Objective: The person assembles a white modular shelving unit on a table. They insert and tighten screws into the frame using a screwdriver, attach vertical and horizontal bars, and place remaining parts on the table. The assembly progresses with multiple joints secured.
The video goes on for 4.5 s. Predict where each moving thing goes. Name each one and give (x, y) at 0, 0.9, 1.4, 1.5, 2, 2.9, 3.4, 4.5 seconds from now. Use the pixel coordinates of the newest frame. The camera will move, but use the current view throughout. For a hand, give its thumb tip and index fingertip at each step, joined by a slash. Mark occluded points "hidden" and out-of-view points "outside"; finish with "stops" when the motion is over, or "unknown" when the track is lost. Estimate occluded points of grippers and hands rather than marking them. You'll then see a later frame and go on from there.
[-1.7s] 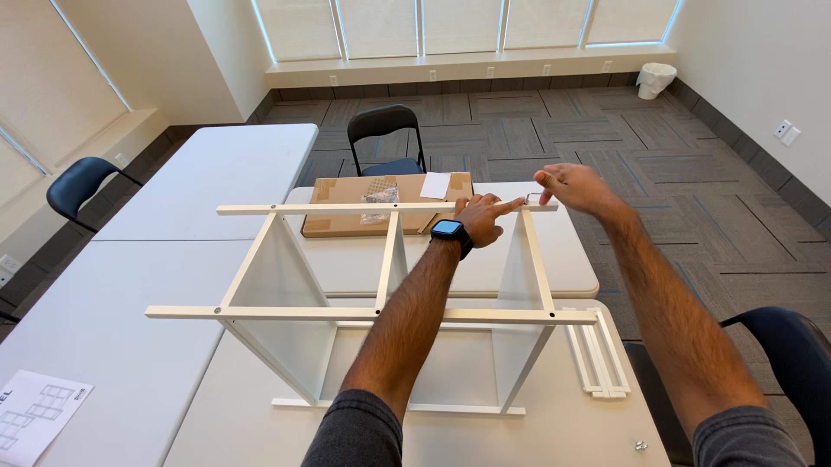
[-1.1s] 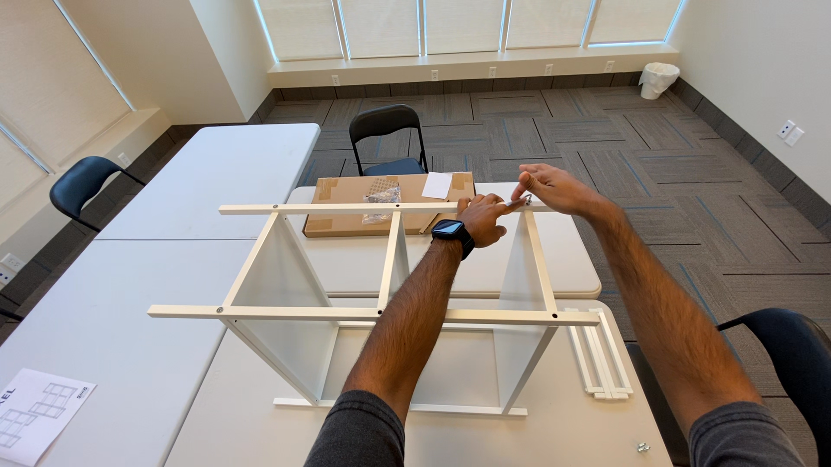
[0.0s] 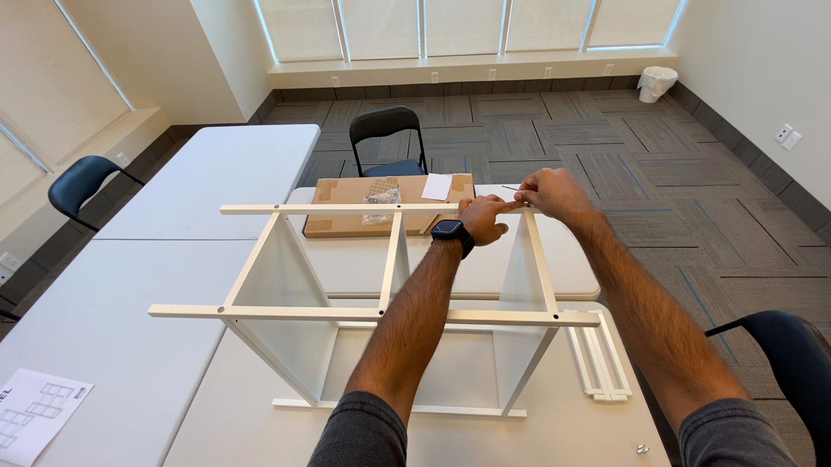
small metal Allen key: (512, 188) (535, 184) hidden hidden hidden outside outside outside
left hand: (506, 227)/(521, 203) (525, 201)/(523, 189) (557, 213)/(553, 215) (564, 218)/(558, 223) (660, 305)/(653, 315) outside outside outside
right hand: (519, 196)/(519, 199) (545, 188)/(540, 185) (555, 216)/(551, 211) (564, 221)/(561, 218) (618, 283)/(616, 273) outside outside outside

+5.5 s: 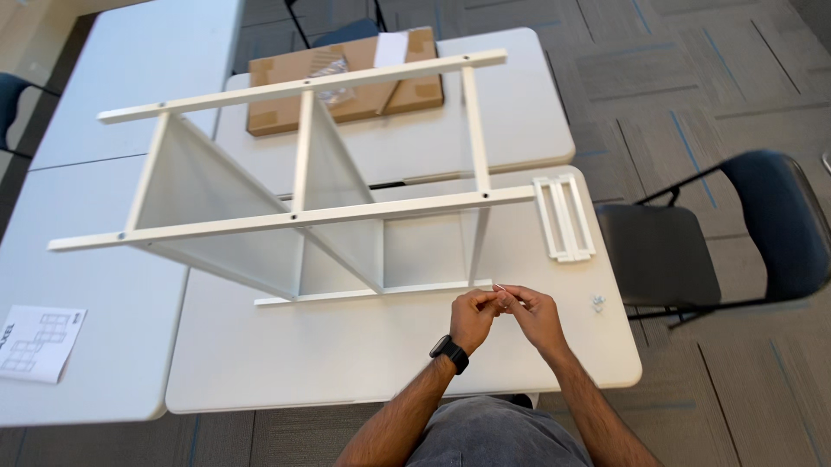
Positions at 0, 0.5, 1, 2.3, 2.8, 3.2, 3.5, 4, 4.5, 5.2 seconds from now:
small metal Allen key: (500, 289) (398, 280) (171, 259) hidden (128, 230) (123, 224) (129, 222) (154, 210) (144, 217) (134, 221)
left hand: (506, 295)/(508, 294) (411, 283)/(413, 281) (174, 275)/(171, 273) (123, 242)/(119, 230) (120, 246)/(100, 222) (118, 244)/(105, 227) (116, 239)/(113, 233) (113, 242)/(109, 236) stops
right hand: (497, 292)/(493, 287) (394, 286)/(385, 286) (170, 261)/(165, 253) (117, 234)/(112, 235) (142, 223)/(122, 226) (121, 226)/(114, 224) (122, 221)/(126, 219) (140, 213)/(154, 204) (139, 211)/(156, 210) (126, 209)/(144, 212)

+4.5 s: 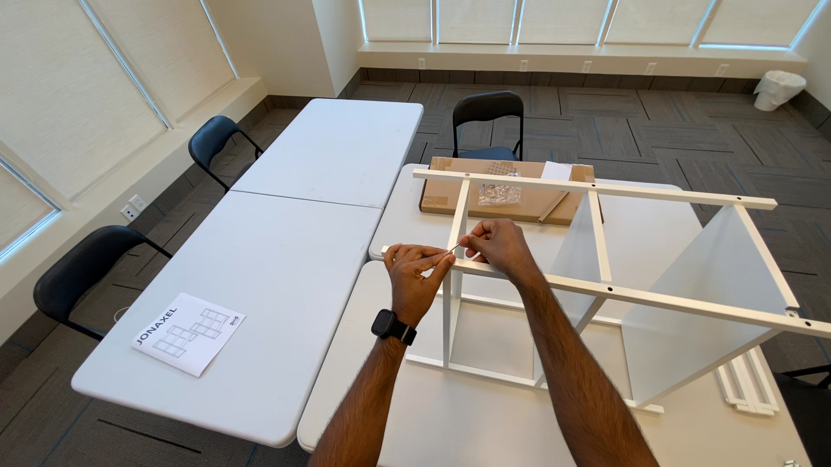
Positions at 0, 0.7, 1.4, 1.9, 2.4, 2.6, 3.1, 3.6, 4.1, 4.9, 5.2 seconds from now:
left hand: (454, 255)/(451, 251) (454, 256)/(451, 250) (448, 258)/(449, 260) (448, 261)/(448, 264) (451, 260)/(450, 257) (449, 258)/(448, 256) (452, 263)/(451, 259) (449, 260)/(448, 253) (448, 263)/(445, 271) (449, 261)/(448, 259) (449, 263)/(447, 257)
right hand: (460, 239)/(466, 242) (458, 235)/(465, 241) (429, 255)/(425, 255) (424, 273)/(420, 262) (442, 256)/(450, 277) (446, 246)/(451, 270) (442, 244)/(450, 269) (449, 229)/(455, 246) (449, 249)/(433, 271) (453, 244)/(432, 270) (460, 223)/(453, 255)

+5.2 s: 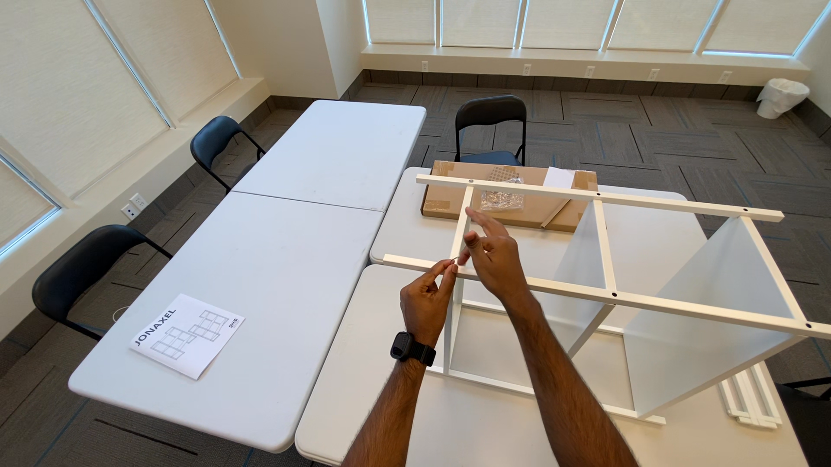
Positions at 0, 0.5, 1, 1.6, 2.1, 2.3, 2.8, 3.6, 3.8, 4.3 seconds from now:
right hand: (465, 230)/(457, 262) (446, 259)/(432, 263) (462, 231)/(460, 264) (458, 239)/(451, 258) (443, 263)/(433, 271) (455, 251)/(460, 279) (450, 242)/(455, 258) (445, 283)/(452, 280) (470, 267)/(473, 262) (461, 243)/(463, 244)

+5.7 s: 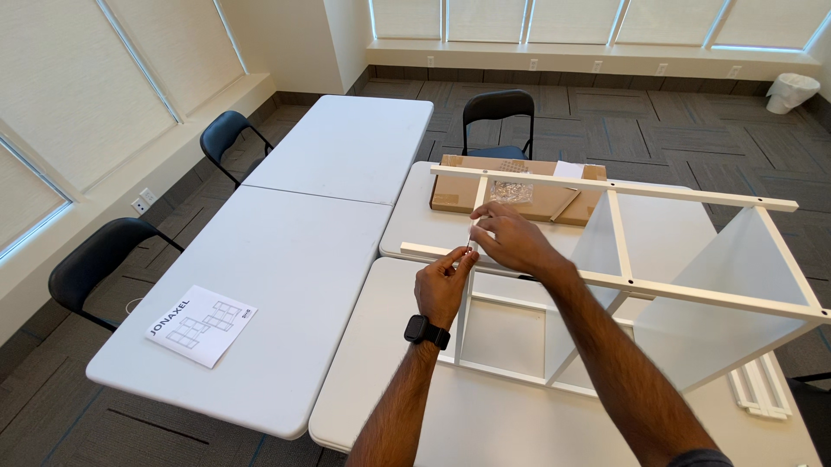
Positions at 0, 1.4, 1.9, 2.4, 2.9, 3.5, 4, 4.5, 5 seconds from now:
small metal Allen key: (470, 241) (466, 231) (450, 252) (510, 228) (526, 248) (525, 246) (510, 250) (421, 272) (322, 272)
long white bar with three holes: (625, 284) (625, 284) (625, 284) (625, 284) (624, 285) (624, 284) (615, 280) (514, 247) (386, 223)
small silver screw: (470, 252) hidden hidden (470, 254) (468, 251) (418, 265) hidden hidden hidden
left hand: (474, 253)/(468, 252) (474, 255)/(466, 250) (471, 256)/(463, 252) (472, 253)/(466, 251) (474, 251)/(464, 250) (403, 255)/(417, 260) (379, 264)/(399, 278) (401, 319)/(375, 330) (305, 355)/(298, 370)
right hand: (471, 231)/(477, 243) (462, 240)/(469, 240) (462, 248)/(464, 249) (515, 238)/(515, 242) (538, 250)/(547, 263) (539, 251)/(545, 261) (524, 255)/(532, 263) (433, 273)/(443, 275) (332, 271)/(352, 271)

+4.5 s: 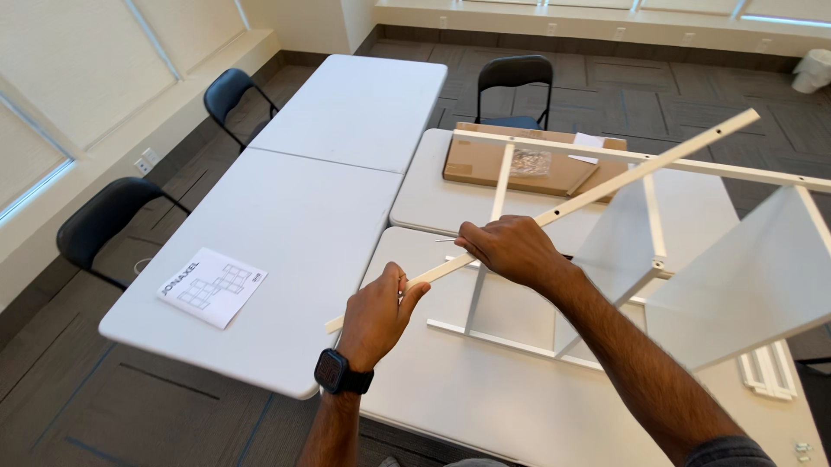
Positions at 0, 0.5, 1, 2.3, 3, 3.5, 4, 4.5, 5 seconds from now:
small metal Allen key: (449, 239) (346, 235) (333, 221) (377, 272) (382, 277) (382, 282) (389, 282) (387, 282) (410, 291)
long white bar with three holes: (553, 214) (417, 186) (331, 198) (316, 226) (320, 229) (321, 230) (322, 230) (317, 224) (314, 219)
left hand: (427, 285)/(400, 296) (326, 318)/(319, 332) (290, 309)/(285, 320) (303, 291)/(298, 293) (306, 295)/(298, 294) (309, 299)/(300, 296) (306, 302)/(297, 301) (305, 305)/(293, 312) (356, 310)/(353, 320)
right hand: (462, 239)/(471, 242) (356, 235)/(377, 235) (337, 225)/(344, 232) (375, 274)/(372, 283) (380, 280)/(377, 289) (380, 284)/(377, 294) (387, 285)/(383, 294) (385, 285)/(382, 295) (405, 297)/(404, 294)

